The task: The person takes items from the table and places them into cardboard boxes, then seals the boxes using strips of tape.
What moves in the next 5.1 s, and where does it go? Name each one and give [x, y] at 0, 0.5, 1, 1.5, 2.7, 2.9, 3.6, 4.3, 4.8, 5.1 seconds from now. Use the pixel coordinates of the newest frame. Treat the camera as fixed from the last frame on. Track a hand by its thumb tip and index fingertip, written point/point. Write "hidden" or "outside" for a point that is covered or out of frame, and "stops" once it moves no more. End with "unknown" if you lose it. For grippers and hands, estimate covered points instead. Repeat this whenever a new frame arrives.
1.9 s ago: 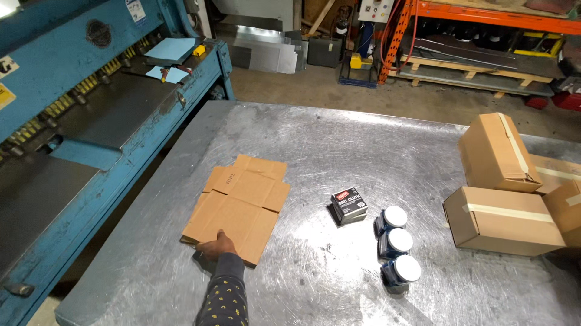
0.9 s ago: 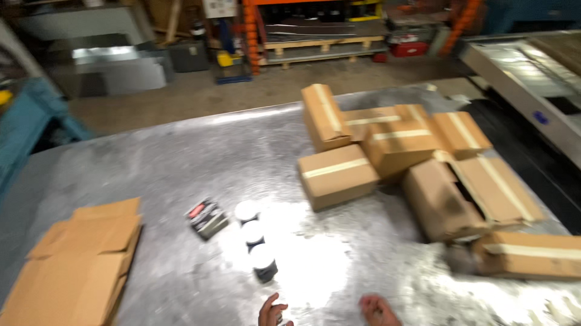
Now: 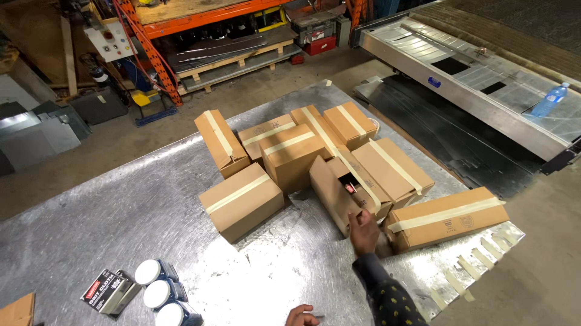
tan cardboard box: [350, 192] [285, 308] outside outside outside outside outside outside outside outside
masking tape strip: [358, 179] [285, 299] outside outside outside outside outside outside hidden hidden
small black grit cloth box: [350, 187] hidden hidden hidden hidden hidden hidden hidden hidden outside
left hand: [311, 322]/[315, 325] [234, 324]/[235, 316] outside outside outside outside outside outside outside outside
right hand: [351, 211]/[361, 215] [331, 317]/[328, 313] outside outside outside outside outside outside outside outside

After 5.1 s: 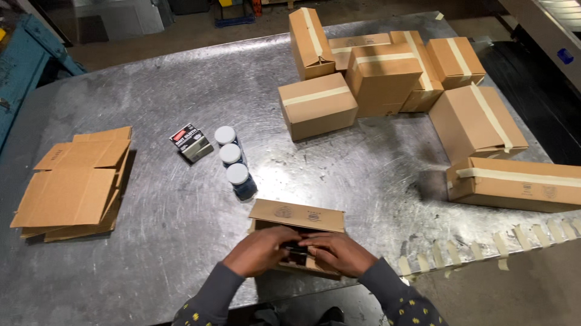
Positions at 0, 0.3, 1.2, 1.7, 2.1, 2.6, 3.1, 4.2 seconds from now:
tan cardboard box: [298, 237] [301, 237] [284, 236] [274, 229] [274, 229] [303, 239] [304, 237] [275, 228]
small black grit cloth box: [296, 254] [296, 254] [298, 248] [244, 223] [181, 168] [190, 139] stops
left hand: [286, 252]/[296, 239] [281, 253]/[283, 231] [260, 249]/[248, 208] [240, 239]/[239, 219] [169, 175]/[172, 171] [182, 140]/[180, 149] [234, 239]/[243, 228] [223, 231]/[220, 231]
right hand: [312, 251]/[302, 245] [311, 244]/[310, 241] [297, 258]/[300, 230] [243, 237]/[244, 201] [262, 236]/[264, 216] [310, 262]/[309, 253] [349, 251]/[360, 228] [321, 229]/[331, 219]

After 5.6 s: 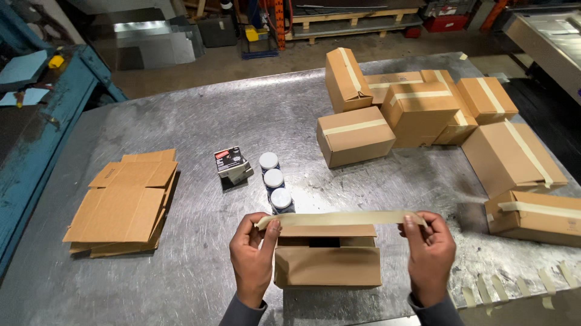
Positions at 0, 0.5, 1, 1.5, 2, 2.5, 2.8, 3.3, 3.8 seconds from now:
tan cardboard box: [327, 256] [327, 256] [327, 256] [327, 256] [327, 256] [327, 256] [327, 256] [326, 257] [333, 267]
masking tape strip: [340, 218] outside outside outside outside outside hidden hidden hidden
left hand: [277, 223]/[274, 223] [393, 294]/[388, 298] [409, 302]/[406, 304] [401, 292]/[398, 294] [412, 299]/[404, 280] [397, 285]/[404, 274] [379, 307]/[375, 288] [305, 301]/[318, 275] [292, 288]/[283, 280]
right hand: [409, 221]/[410, 220] outside outside outside outside outside outside [369, 263]/[350, 263] [361, 271]/[372, 275]

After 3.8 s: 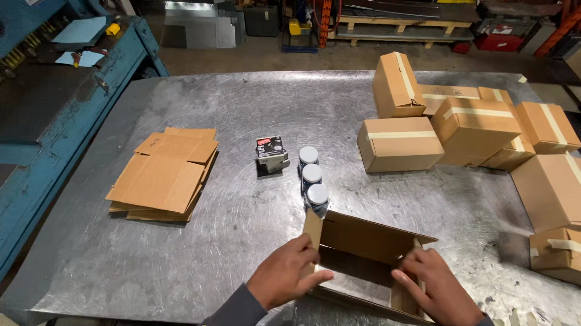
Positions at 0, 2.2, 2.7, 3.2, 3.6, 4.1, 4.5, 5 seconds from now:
tan cardboard box: [368, 264] [144, 178] [149, 179] [152, 172] stops
long narrow cardboard box: [557, 254] [557, 254] [557, 254] [557, 254] [557, 254] [557, 254] outside [503, 255]
masking tape strip: [565, 245] [565, 245] [565, 245] [565, 245] [565, 245] [565, 245] outside [510, 245]
left hand: [330, 277]/[317, 268] [107, 238]/[101, 238] [132, 213]/[106, 228] [261, 249]/[255, 237] [315, 261]/[312, 249] [441, 279]/[439, 279] [558, 283]/[526, 254] [466, 252]/[453, 234]

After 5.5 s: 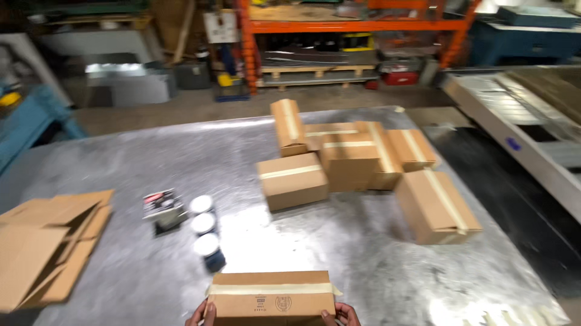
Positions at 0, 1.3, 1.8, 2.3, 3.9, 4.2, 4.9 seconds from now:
long narrow cardboard box: [271, 297] [188, 320] outside outside outside outside outside
masking tape strip: [271, 289] outside outside outside hidden hidden hidden
left hand: [211, 304]/[209, 299] outside outside outside outside outside outside
right hand: [323, 311]/[332, 306] outside/[219, 303] outside outside unknown

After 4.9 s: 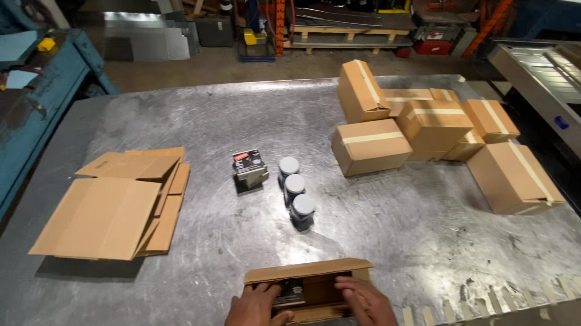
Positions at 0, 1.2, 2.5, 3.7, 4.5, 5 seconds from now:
long narrow cardboard box: [310, 292] [309, 287] [278, 302] [302, 299] [293, 298] [284, 311]
small black grit cloth box: [289, 292] [278, 295] [252, 203] stops
masking tape strip: hidden hidden hidden [299, 295] [333, 296] [376, 291]
left hand: [296, 309]/[281, 292] [264, 300]/[267, 283] [234, 293]/[234, 301] [221, 299]/[228, 289] outside [380, 279]/[381, 268]
right hand: [345, 290]/[336, 286] [306, 276]/[305, 273] [354, 309]/[335, 304] [379, 278]/[377, 266] [307, 299]/[298, 280] [384, 294]/[377, 288]

